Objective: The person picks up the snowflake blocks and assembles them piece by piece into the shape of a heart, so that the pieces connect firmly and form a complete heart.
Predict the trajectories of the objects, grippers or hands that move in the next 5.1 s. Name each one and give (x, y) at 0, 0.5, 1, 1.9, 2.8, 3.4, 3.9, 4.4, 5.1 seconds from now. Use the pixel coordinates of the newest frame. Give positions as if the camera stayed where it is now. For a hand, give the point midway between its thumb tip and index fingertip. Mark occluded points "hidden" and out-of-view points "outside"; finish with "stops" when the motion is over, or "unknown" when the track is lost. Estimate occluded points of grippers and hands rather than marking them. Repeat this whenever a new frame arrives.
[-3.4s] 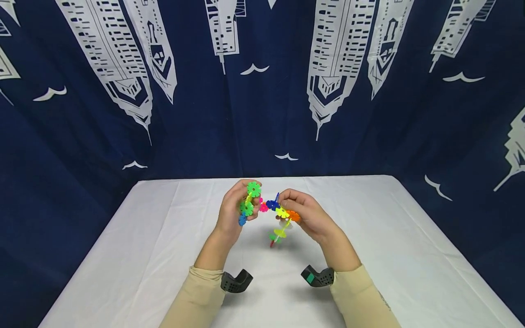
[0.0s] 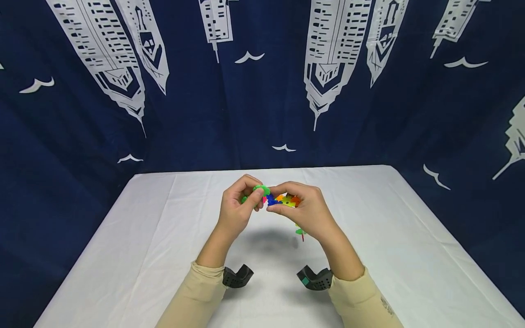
long multicolored snowflake block chain: (290, 200) (291, 200) (293, 200) (296, 228) (303, 230) (293, 230) (314, 224) (311, 232) (313, 234)
short green, yellow and blue snowflake block chain: (245, 198) (248, 198) (233, 190) (261, 203) (259, 204) (252, 200) (250, 198) (260, 206) (263, 208)
left hand: (269, 192) (271, 193) (256, 183) (280, 199) (282, 203) (273, 199) (271, 196) (280, 208) (280, 212)
right hand: (274, 202) (274, 201) (277, 201) (285, 194) (285, 198) (278, 196) (301, 189) (289, 204) (288, 209)

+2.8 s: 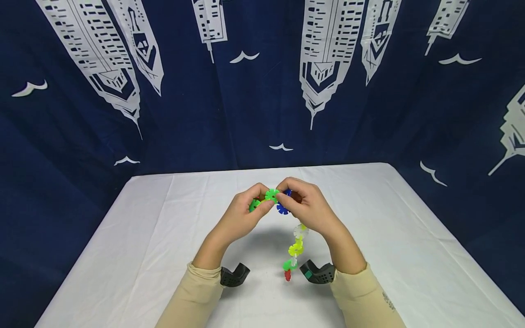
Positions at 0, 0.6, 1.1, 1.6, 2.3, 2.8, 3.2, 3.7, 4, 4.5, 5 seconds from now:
long multicolored snowflake block chain: (300, 230) (290, 229) (311, 223) (307, 231) (310, 234) (308, 232) (299, 224) (298, 217) (296, 221) (295, 220) (294, 201)
short green, yellow and blue snowflake block chain: (256, 204) (249, 201) (247, 199) (256, 206) (260, 208) (258, 207) (248, 198) (248, 197) (255, 199) (253, 206) (257, 206)
left hand: (279, 202) (270, 199) (267, 196) (276, 208) (277, 212) (278, 208) (268, 194) (268, 191) stops
right hand: (282, 198) (274, 196) (297, 189) (285, 204) (284, 208) (284, 205) (284, 194) (285, 182) (280, 195) (278, 194) (276, 201)

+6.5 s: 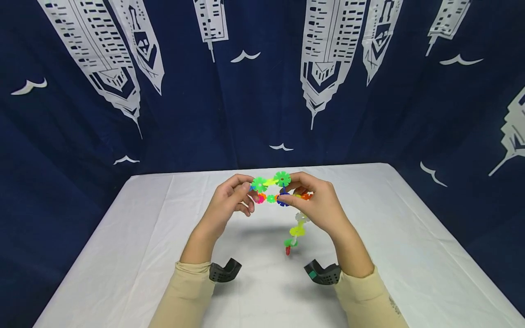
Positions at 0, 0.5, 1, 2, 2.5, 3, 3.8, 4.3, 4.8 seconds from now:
long multicolored snowflake block chain: (301, 218) (302, 217) (307, 223) (302, 212) (309, 214) (315, 217) (308, 222) (303, 224) (298, 229)
short green, yellow and blue snowflake block chain: (264, 184) (270, 187) (281, 191) (293, 180) (295, 188) (300, 191) (300, 191) (295, 193) (289, 196)
magenta snowflake block: (254, 192) (254, 192) (254, 192) (254, 192) (254, 192) (254, 194) (245, 188) (260, 189) (265, 194)
left hand: (260, 184) (262, 186) (273, 189) (258, 190) (259, 191) (259, 195) (254, 190) (266, 186) (273, 193)
right hand: (285, 193) (289, 190) (278, 194) (293, 183) (293, 188) (294, 191) (293, 191) (288, 192) (281, 197)

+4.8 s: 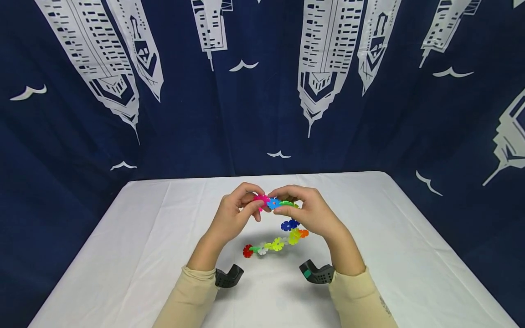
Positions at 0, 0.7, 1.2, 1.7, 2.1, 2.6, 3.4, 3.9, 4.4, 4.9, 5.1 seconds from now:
short green, yellow and blue snowflake block chain: (285, 203) (286, 204) (286, 204) (286, 203) (295, 198) (301, 195) (300, 197) (298, 199) stops
magenta snowflake block: (262, 200) (263, 198) (263, 198) (265, 198) (276, 192) (284, 187) (281, 188) (279, 190) (279, 190) (276, 196) (276, 197)
pink snowflake block: (258, 208) (258, 208) (258, 208) (258, 208) (258, 208) (258, 208) (255, 213) (245, 214) (240, 192) (251, 190) (259, 194)
left hand: (270, 200) (271, 200) (271, 200) (273, 197) (263, 197) (263, 206) (262, 215) (249, 213) (246, 191) (258, 187) (265, 191)
right hand: (277, 204) (275, 204) (275, 205) (276, 204) (287, 197) (294, 192) (292, 194) (290, 196) (288, 195) (282, 197) (281, 198)

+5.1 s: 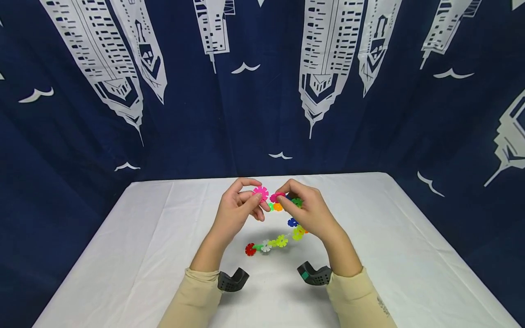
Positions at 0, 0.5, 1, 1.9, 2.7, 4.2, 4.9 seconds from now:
long multicolored snowflake block chain: (299, 233) (296, 230) (291, 226) (298, 223) (305, 225) (306, 230) (307, 232)
short green, yellow and blue snowflake block chain: (296, 201) (296, 203) (294, 202) (303, 198) (311, 197) (307, 199) (304, 200)
magenta snowflake block: (277, 197) (273, 199) (272, 197) (286, 194) (296, 193) (295, 196) (293, 199)
pink snowflake block: (261, 193) (264, 195) (264, 194) (277, 193) (286, 191) (284, 194) (282, 196)
orange snowflake block: (259, 209) (259, 209) (259, 209) (259, 209) (258, 212) (244, 188) (268, 193)
left hand: (266, 191) (270, 194) (272, 193) (264, 192) (262, 210) (254, 191) (273, 193)
right hand: (282, 198) (280, 201) (279, 199) (286, 193) (292, 193) (290, 195) (288, 198)

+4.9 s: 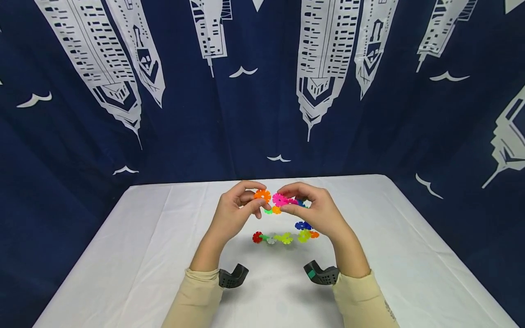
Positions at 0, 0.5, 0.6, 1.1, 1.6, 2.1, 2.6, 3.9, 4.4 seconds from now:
short green, yellow and blue snowflake block chain: (301, 202) (301, 204) (301, 204) (303, 204) (308, 204) (314, 202) (315, 202) (316, 202) hidden
magenta snowflake block: (290, 201) (289, 204) (289, 204) (291, 201) (297, 200) (302, 198) stops
pink snowflake block: (279, 199) (279, 204) (279, 204) (281, 201) (287, 198) (292, 196) stops
orange snowflake block: (262, 196) (267, 197) (268, 197) (269, 196) (277, 193) (282, 190) stops
light green snowflake block: (268, 211) (268, 211) (268, 211) (268, 211) (268, 211) (268, 211) (268, 208) (255, 208) (252, 195)
left hand: (270, 196) (276, 200) (276, 200) (278, 199) (270, 192) (269, 201) (276, 207) (261, 206) (257, 193)
right hand: (286, 201) (284, 204) (284, 205) (284, 202) (290, 198) (294, 195) stops

